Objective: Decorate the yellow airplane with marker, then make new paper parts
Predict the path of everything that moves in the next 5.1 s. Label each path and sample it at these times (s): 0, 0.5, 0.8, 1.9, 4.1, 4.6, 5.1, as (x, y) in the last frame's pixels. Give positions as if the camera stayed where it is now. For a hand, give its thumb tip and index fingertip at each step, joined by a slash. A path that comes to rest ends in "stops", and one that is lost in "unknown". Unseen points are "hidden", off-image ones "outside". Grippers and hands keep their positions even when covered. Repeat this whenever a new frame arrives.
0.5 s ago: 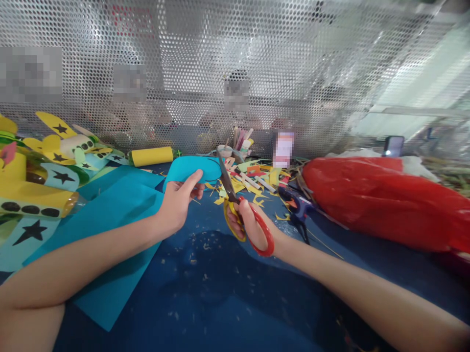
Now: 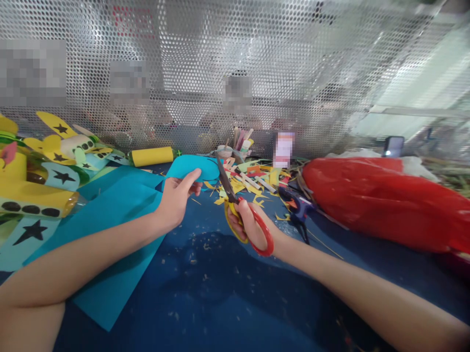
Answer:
teal paper strip: (192, 167) (191, 165) (189, 160) (188, 157) (209, 177) (215, 205) (209, 182)
scissors with red and yellow handles: (236, 205) (235, 205) (234, 204) (234, 203) (246, 188) (245, 188) (257, 180)
left hand: (202, 169)/(199, 184) (201, 165)/(197, 174) (200, 160)/(199, 165) (199, 160)/(197, 166) (221, 185)/(218, 185) (210, 181)/(214, 178) (212, 172)/(214, 175)

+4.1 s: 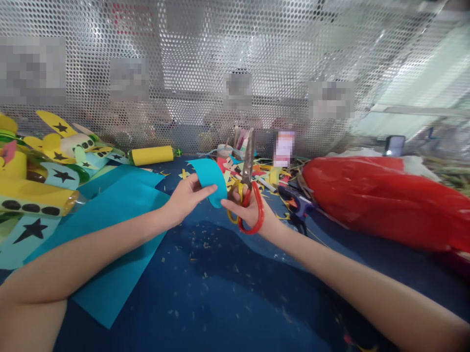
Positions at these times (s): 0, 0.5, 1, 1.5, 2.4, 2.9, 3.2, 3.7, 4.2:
teal paper strip: (209, 176) (215, 203) (209, 181) (214, 200) (217, 203) (218, 204) (219, 205) (220, 204) (201, 179)
scissors with red and yellow handles: (247, 187) (245, 187) (257, 179) (240, 194) (240, 196) (240, 196) (240, 196) (240, 194) (241, 190)
left hand: (221, 184)/(218, 184) (211, 180)/(215, 177) (212, 171)/(215, 174) (218, 176)/(216, 178) (219, 180)/(216, 180) (221, 182)/(218, 181) (222, 182)/(218, 183) (223, 183)/(221, 181) (197, 168)/(194, 167)
right hand: (221, 200)/(236, 203) (232, 206)/(236, 202) (262, 165)/(244, 186) (242, 188)/(236, 214) (234, 189)/(238, 210) (234, 191)/(238, 211) (234, 189)/(239, 211) (234, 190)/(240, 212) (219, 207)/(234, 203)

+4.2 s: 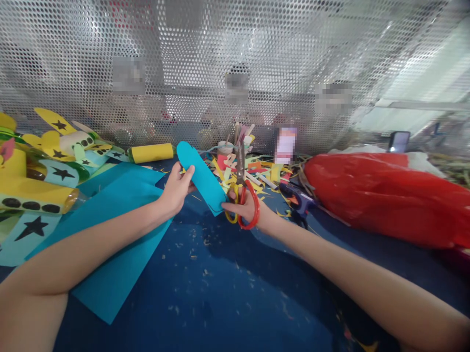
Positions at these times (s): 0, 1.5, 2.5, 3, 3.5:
teal paper strip: (201, 176) (214, 195) (214, 194) (221, 197) (226, 199)
left hand: (197, 165)/(193, 164) (210, 176)/(205, 175) (211, 175)/(205, 175) (215, 178)/(208, 177) (217, 181)/(212, 180)

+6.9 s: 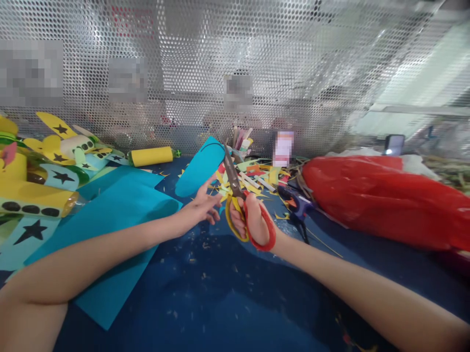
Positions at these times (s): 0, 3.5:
teal paper strip: (200, 168) (182, 169)
left hand: (226, 193)/(221, 184) (193, 170)/(200, 186)
right hand: (245, 189)/(239, 217) (229, 197)/(237, 220)

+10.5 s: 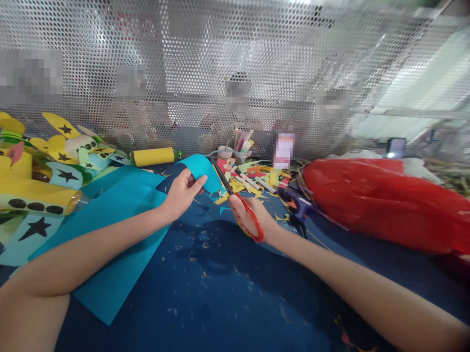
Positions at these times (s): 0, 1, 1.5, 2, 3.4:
teal paper strip: (201, 169) (211, 189) (203, 198) (204, 198) (219, 201)
left hand: (210, 175)/(206, 176) (217, 210)/(218, 189) (204, 182)/(212, 186) (204, 187)/(204, 187) (217, 205)/(219, 210)
right hand: (228, 194)/(240, 217) (223, 210)/(217, 205) (221, 218)/(217, 219) (222, 218)/(218, 218) (226, 199)/(231, 200)

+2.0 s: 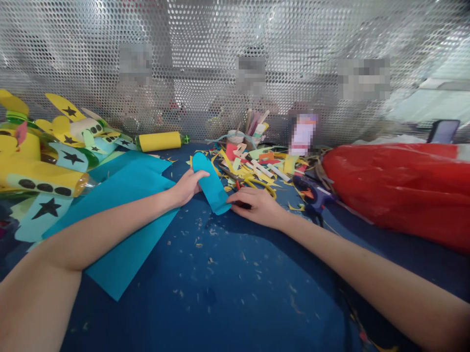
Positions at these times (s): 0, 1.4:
teal paper strip: (211, 184) (228, 188)
left hand: (212, 173)/(212, 172) (225, 192)/(227, 197)
right hand: (231, 205)/(226, 205) (236, 185)/(241, 186)

